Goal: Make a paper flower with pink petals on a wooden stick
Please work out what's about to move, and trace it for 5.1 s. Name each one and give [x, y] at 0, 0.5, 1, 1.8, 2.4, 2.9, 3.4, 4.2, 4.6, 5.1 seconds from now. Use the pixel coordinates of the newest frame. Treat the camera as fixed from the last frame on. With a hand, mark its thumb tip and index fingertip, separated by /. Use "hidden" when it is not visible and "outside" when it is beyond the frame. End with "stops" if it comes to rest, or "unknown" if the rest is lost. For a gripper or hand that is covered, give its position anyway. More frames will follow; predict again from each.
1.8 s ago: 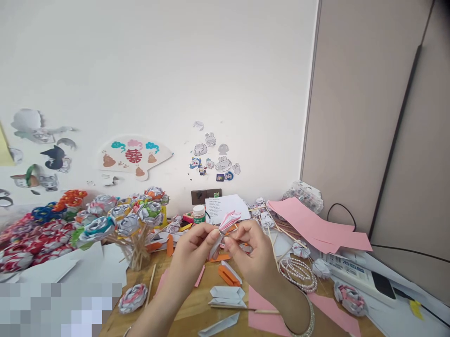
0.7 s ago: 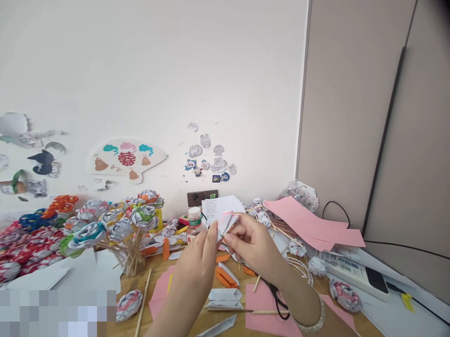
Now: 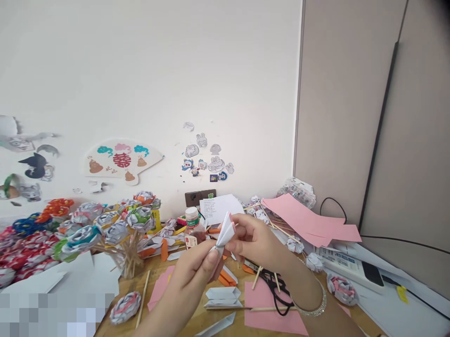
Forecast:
pink and white folded paper petal bundle: [220, 245] [218, 233] [221, 237] [227, 250] [233, 264] [226, 254] [224, 254] [219, 257] [222, 259] [222, 246]
left hand: [222, 249]/[216, 277] [219, 240]/[219, 237] [220, 243]/[228, 244] [223, 252]/[235, 272] [235, 272]/[236, 296] [224, 239]/[233, 264] [227, 243]/[231, 271] [221, 244]/[229, 272] [223, 246]/[231, 274] [228, 239]/[228, 268]
right hand: [224, 245]/[221, 235] [219, 234]/[226, 242] [223, 237]/[224, 236] [234, 246]/[220, 258] [241, 266]/[232, 265] [229, 234]/[221, 237] [225, 228]/[217, 237] [226, 233]/[218, 238] [229, 236]/[219, 238] [227, 228]/[224, 223]

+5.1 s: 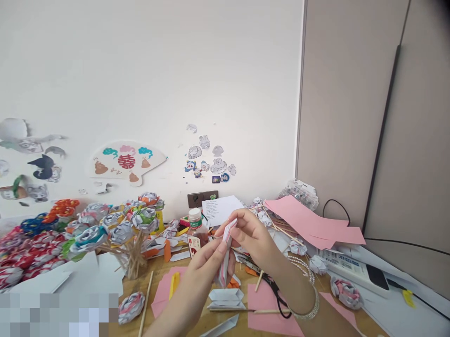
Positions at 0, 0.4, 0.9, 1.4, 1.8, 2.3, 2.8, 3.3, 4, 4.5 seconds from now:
left hand: [233, 240]/[232, 269] [238, 244]/[230, 263] [235, 240]/[231, 258] [236, 243]/[232, 260] [230, 236]/[231, 254] [236, 241]/[237, 246] [235, 241]/[241, 259] [226, 243]/[231, 236] [231, 242]/[219, 277] [233, 242]/[226, 269]
right hand: [231, 229]/[228, 224] [225, 232]/[225, 227] [229, 229]/[228, 224] [231, 227]/[230, 221] [228, 229]/[230, 226] [236, 221]/[232, 222] [239, 220]/[230, 220] [231, 226]/[216, 237] [233, 230]/[209, 235] [229, 229]/[209, 238]

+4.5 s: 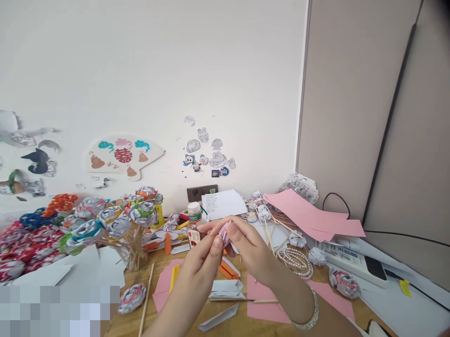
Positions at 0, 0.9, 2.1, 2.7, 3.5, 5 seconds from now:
left hand: [232, 235]/[225, 262] [227, 238]/[236, 254] [233, 233]/[229, 250] [234, 234]/[231, 241] [231, 241]/[223, 253] [237, 252]/[231, 228]
right hand: [227, 222]/[207, 232] [232, 220]/[224, 216] [225, 217]/[233, 221] [227, 215]/[235, 220] [227, 216]/[234, 222] [232, 217]/[222, 209]

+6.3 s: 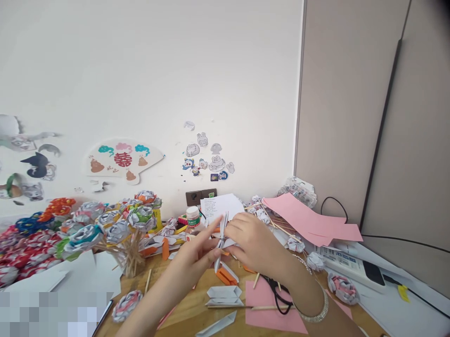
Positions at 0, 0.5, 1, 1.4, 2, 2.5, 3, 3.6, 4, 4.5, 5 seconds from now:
pink and white folded paper petal bundle: [221, 240] [222, 239] [222, 235] [218, 233] [212, 230] [215, 234] [218, 236] stops
left hand: [223, 246]/[223, 216] [213, 247]/[223, 222] [215, 240]/[221, 228] [212, 237]/[218, 233] [203, 235]/[208, 231] [203, 237]/[214, 236] [207, 238]/[216, 238] [210, 241]/[219, 242] [204, 239]/[217, 240] [205, 238]/[216, 234] [207, 238]/[209, 247]
right hand: [227, 243]/[229, 246] [230, 239]/[226, 242] [228, 239]/[226, 239] [227, 237]/[218, 229] [221, 230]/[219, 237] [220, 234]/[217, 233] [228, 233]/[223, 241] [226, 245]/[222, 237] [225, 237]/[221, 241] [222, 234]/[223, 237] [220, 244]/[220, 236]

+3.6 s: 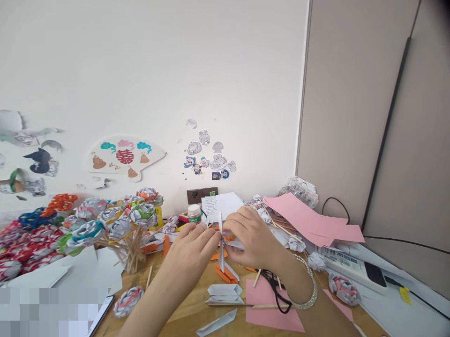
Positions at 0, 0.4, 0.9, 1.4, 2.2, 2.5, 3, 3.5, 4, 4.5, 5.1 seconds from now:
pink and white folded paper petal bundle: [221, 238] [219, 236] [218, 234] [219, 236] [222, 234] [220, 234] [217, 234] [217, 238] [218, 240] [212, 233] [216, 236]
left hand: [212, 239]/[221, 240] [206, 237]/[219, 239] [207, 236]/[218, 232] [209, 237]/[211, 246] [216, 241]/[211, 230] [213, 234]/[208, 213] [223, 234]/[220, 232] [220, 233]/[224, 240] [222, 234]/[222, 255] [216, 229]/[218, 242] [221, 230]/[221, 235]
right hand: [228, 243]/[224, 235] [227, 236]/[223, 239] [224, 232]/[225, 236] [222, 242]/[221, 234] [232, 246]/[225, 230] [231, 231]/[223, 228] [223, 234]/[219, 237] [226, 238]/[222, 245] [229, 241]/[223, 246] [227, 240]/[223, 238] [227, 239]/[224, 224]

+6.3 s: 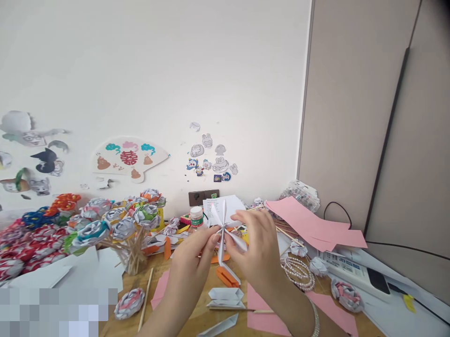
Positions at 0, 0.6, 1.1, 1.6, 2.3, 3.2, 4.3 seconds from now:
pink and white folded paper petal bundle: [224, 228] [222, 233] [222, 234] [220, 230] [216, 236] [220, 234] [219, 260]
left hand: [217, 236]/[224, 231] [213, 235]/[220, 231] [214, 236]/[221, 234] [203, 235]/[211, 233] [211, 232]/[212, 218] [216, 238]/[219, 232] [219, 249]/[215, 251]
right hand: [233, 230]/[233, 216] [229, 233]/[224, 234] [231, 231]/[231, 242] [229, 233]/[229, 226] [231, 235]/[226, 226] [223, 235]/[223, 235] [220, 250]/[220, 244]

